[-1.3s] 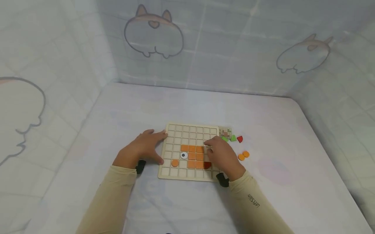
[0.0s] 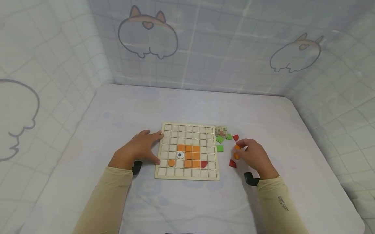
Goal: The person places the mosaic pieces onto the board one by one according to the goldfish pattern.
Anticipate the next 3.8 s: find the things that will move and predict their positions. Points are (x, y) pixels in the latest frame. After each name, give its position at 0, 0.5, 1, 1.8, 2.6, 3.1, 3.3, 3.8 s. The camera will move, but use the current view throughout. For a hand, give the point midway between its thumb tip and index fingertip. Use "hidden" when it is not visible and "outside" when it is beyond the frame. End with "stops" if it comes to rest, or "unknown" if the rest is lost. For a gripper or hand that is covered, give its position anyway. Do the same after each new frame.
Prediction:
orange round piece: (238, 148) (177, 153) (163, 153) stops
orange round piece: (237, 156) (237, 156) (237, 156) (237, 156) (237, 156) (236, 155) (236, 155) (224, 145)
right hand: (230, 150) (171, 155) (157, 157) (194, 149) (232, 155) (232, 157) (231, 158) (220, 148)

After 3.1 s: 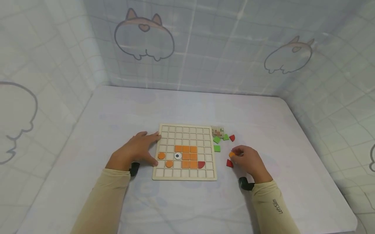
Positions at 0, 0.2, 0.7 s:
orange round piece: (232, 155) (232, 155) (220, 146)
right hand: (228, 157) (227, 158) (216, 148)

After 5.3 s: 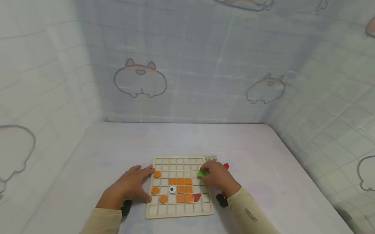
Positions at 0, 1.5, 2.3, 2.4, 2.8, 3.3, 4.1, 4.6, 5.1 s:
green square piece: (211, 167) (211, 167) (211, 169) (210, 169) (211, 170) (203, 172) stops
right hand: (197, 177) (205, 170) (207, 173) (206, 173) (205, 173) (198, 176) (198, 174) (213, 167) (213, 167)

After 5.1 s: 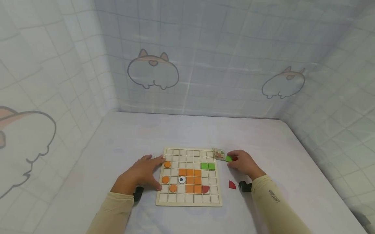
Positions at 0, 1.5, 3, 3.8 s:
green square piece: (229, 159) (204, 159) stops
right hand: (223, 162) (198, 161) (229, 163) (224, 164)

